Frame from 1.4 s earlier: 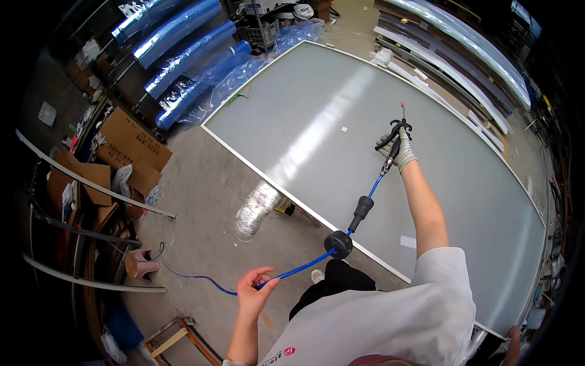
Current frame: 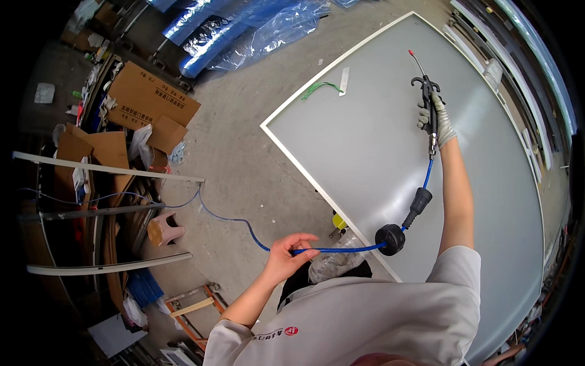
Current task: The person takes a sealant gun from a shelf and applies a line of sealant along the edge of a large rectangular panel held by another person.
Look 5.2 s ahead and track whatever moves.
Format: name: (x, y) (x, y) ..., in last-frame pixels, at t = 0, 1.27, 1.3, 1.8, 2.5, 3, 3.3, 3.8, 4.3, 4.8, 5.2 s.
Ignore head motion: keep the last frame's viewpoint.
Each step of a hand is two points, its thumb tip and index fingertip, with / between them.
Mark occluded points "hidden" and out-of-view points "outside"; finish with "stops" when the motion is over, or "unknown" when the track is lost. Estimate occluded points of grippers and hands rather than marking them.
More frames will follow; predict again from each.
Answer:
black air blow gun with red tip: (430, 105) (224, 193) (228, 187) (171, 173) (163, 199) (156, 195) (166, 180) (121, 191) (31, 190) (43, 193) hidden
blue air hose with black ball stopper: (347, 250) (201, 195) (202, 192) (140, 170) (134, 170) (131, 196) (136, 196) (92, 175) (69, 236) (82, 221) (82, 221)
left hand: (316, 252)/(315, 240) (217, 257)/(215, 254) (214, 255)/(212, 252) (211, 281)/(213, 283) (173, 256)/(173, 256) (122, 205)/(116, 197) (125, 197)/(117, 188) (126, 242)/(122, 243) (133, 264)/(131, 265) (130, 246)/(129, 245) (138, 213)/(139, 209)
right hand: (436, 92)/(423, 107) (225, 196)/(226, 189) (226, 190)/(227, 186) (165, 165)/(166, 164) (159, 195)/(160, 195) (153, 206)/(153, 204) (160, 198)/(157, 194) (119, 203)/(118, 192) (30, 205)/(27, 197) (84, 206)/(76, 197) (185, 228)/(194, 227)

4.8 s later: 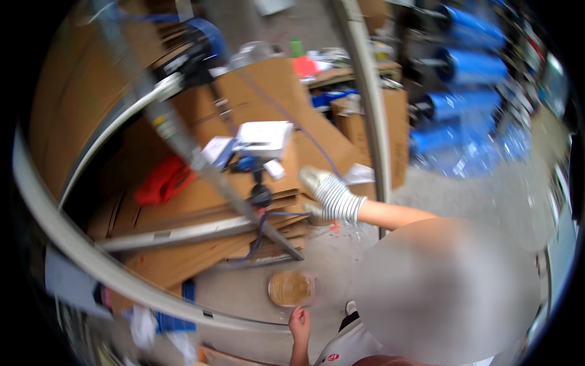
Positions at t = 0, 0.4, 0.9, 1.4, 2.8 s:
small green tool: (557, 231) (557, 231) (557, 231) (555, 234) (535, 301)
left hand: (306, 311)/(300, 308) (368, 275)/(365, 269) (479, 273)/(479, 268) (509, 219)/(508, 219) (548, 261)/(546, 264)
right hand: (308, 209)/(305, 177) (454, 311)/(456, 311) (514, 293)/(514, 293) (549, 242)/(551, 240) (534, 303)/(534, 301)

